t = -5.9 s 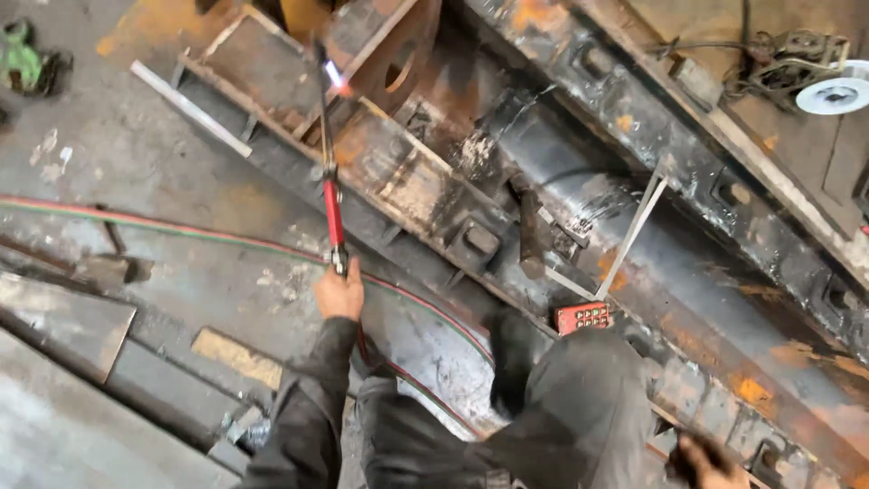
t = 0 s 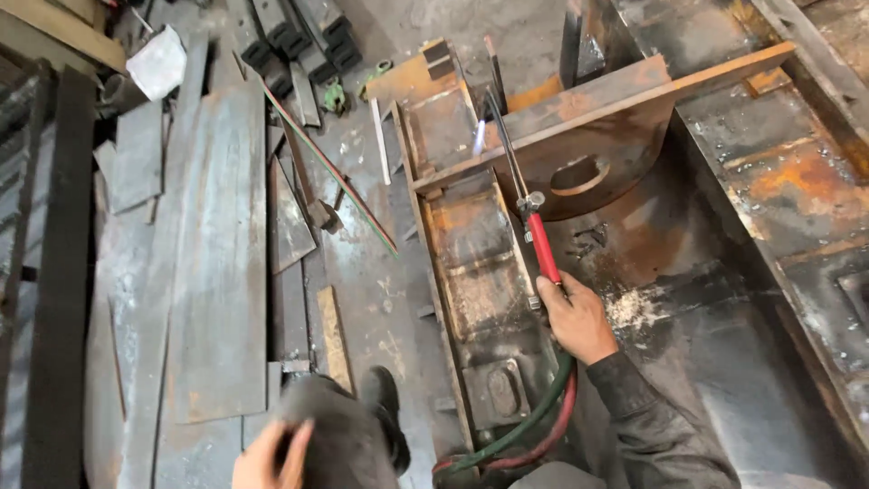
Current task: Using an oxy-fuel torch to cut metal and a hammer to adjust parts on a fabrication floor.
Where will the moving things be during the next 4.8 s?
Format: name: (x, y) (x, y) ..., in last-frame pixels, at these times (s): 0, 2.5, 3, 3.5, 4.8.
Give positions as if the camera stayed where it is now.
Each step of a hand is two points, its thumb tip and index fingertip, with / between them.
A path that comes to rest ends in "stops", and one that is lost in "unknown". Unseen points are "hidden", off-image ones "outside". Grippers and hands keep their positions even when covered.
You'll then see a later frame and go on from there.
red-handled oxy-fuel cutting torch: (535, 224) (523, 210) (534, 217) (540, 243) (526, 229)
left hand: (315, 420)/(306, 416) (629, 302)/(605, 303) (623, 332)/(601, 320) (609, 327)/(589, 314) (585, 330)/(577, 318)

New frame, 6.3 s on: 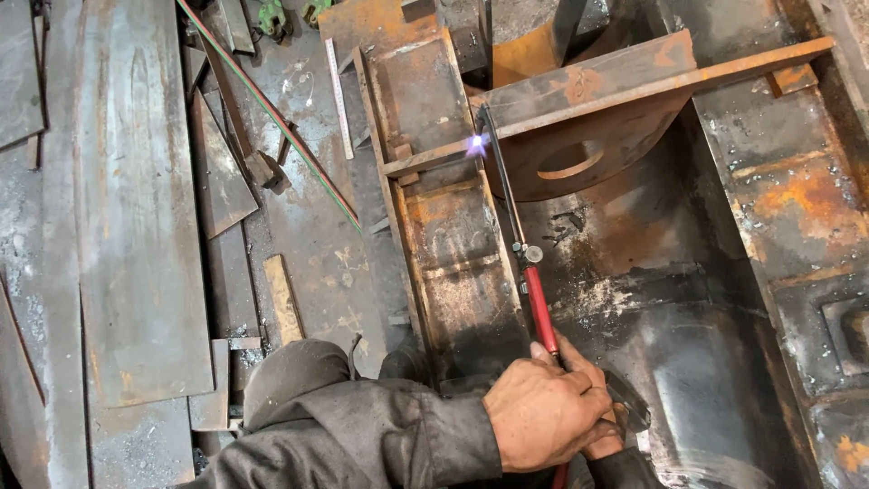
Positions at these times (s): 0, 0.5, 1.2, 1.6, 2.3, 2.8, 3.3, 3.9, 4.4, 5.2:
red-handled oxy-fuel cutting torch: (531, 274) (529, 275) (532, 278) (536, 286) (507, 302) (498, 301) (497, 302) (511, 310) (493, 303) (481, 304)
left hand: (595, 431)/(586, 412) (590, 437)/(589, 413) (594, 445)/(592, 418) (604, 466)/(588, 430) (525, 395)/(508, 365) (498, 346)/(455, 331) (488, 375)/(442, 360) (464, 385)/(445, 365) (456, 405)/(414, 393) (436, 441)/(426, 353)
right hand: (536, 354)/(541, 327) (545, 358)/(544, 329) (536, 357)/(539, 334) (491, 377)/(483, 342) (492, 356)/(469, 340) (487, 353)/(456, 344) (482, 355)/(458, 362) (488, 356)/(464, 366) (483, 349)/(461, 353) (471, 347)/(447, 349)

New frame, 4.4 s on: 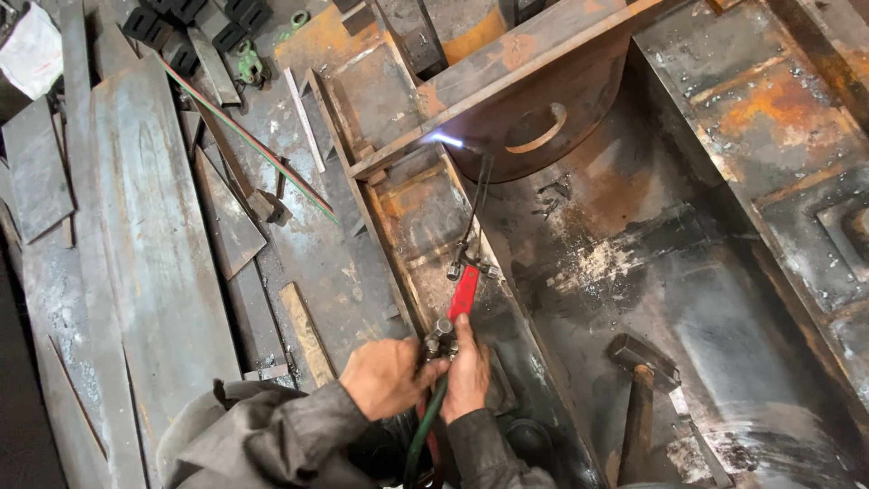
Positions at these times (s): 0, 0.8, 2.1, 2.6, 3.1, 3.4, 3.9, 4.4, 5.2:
red-handled oxy-fuel cutting torch: (470, 272) (457, 274) (455, 272) (454, 272) (452, 271) (451, 271) (452, 270) (451, 269) (472, 272)
left hand: (444, 371)/(405, 367) (424, 403)/(407, 325) (424, 402)/(410, 321) (423, 401)/(409, 321) (422, 401)/(408, 321) (421, 400)/(408, 319) (421, 400)/(406, 319) (422, 400)/(406, 318) (441, 382)/(429, 320)
right hand: (468, 317)/(450, 326) (459, 320)/(436, 325) (457, 316)/(433, 319) (454, 315)/(431, 321) (452, 314)/(429, 321) (451, 313)/(429, 321) (452, 311)/(430, 320) (453, 312)/(430, 320) (481, 303)/(464, 304)

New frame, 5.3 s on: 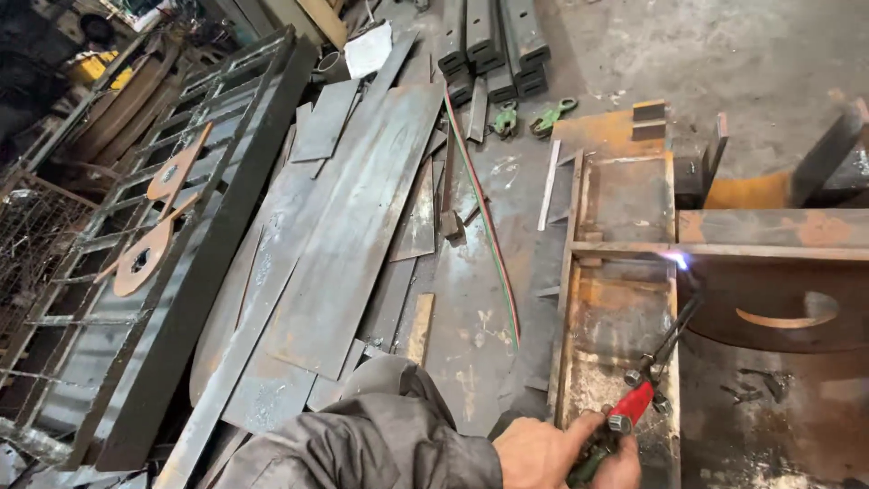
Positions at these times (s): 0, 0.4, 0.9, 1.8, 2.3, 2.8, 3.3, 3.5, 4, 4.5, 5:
left hand: (573, 475)/(594, 411) outside/(597, 409) (570, 481)/(581, 394) (561, 481)/(574, 393) stops
right hand: (623, 425)/(603, 413) (621, 425)/(599, 414) (611, 416)/(584, 411) (608, 413)/(579, 405) stops

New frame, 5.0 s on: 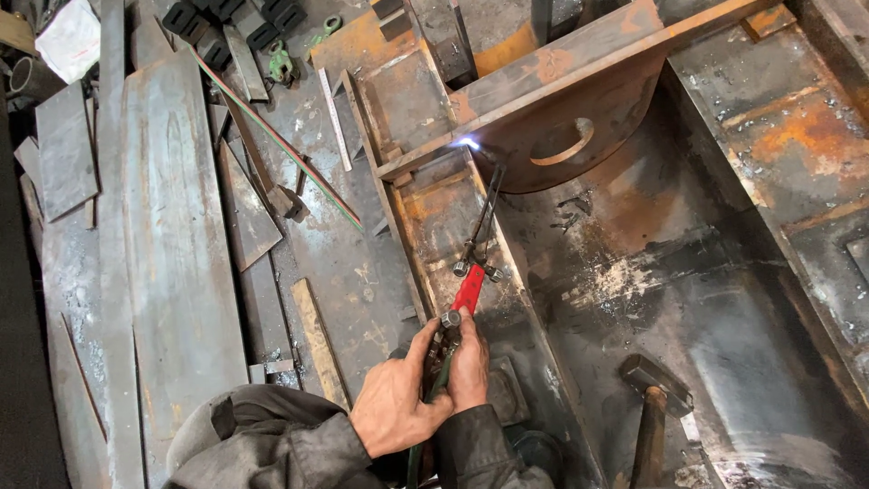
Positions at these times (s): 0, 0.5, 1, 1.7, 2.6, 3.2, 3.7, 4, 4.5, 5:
red-handled oxy-fuel cutting torch: (477, 270) (476, 271) (475, 271) (475, 271) (474, 271) (475, 272) (477, 271) (486, 273) (565, 258) (477, 257)
left hand: (438, 399)/(427, 317) (439, 397)/(425, 315) (438, 398)/(424, 316) (438, 400)/(424, 317) (439, 399)/(425, 316) (439, 399)/(425, 317) (440, 401)/(426, 317) (439, 400)/(427, 313) (469, 402)/(441, 295) (463, 383)/(444, 328)
right hand: (469, 313)/(445, 318) (468, 312)/(443, 316) (467, 312)/(443, 316) (467, 313)/(443, 316) (468, 314)/(443, 314) (468, 315)/(444, 312) (469, 314)/(444, 314) (471, 312)/(447, 310) (525, 306)/(473, 309) (474, 325)/(479, 317)

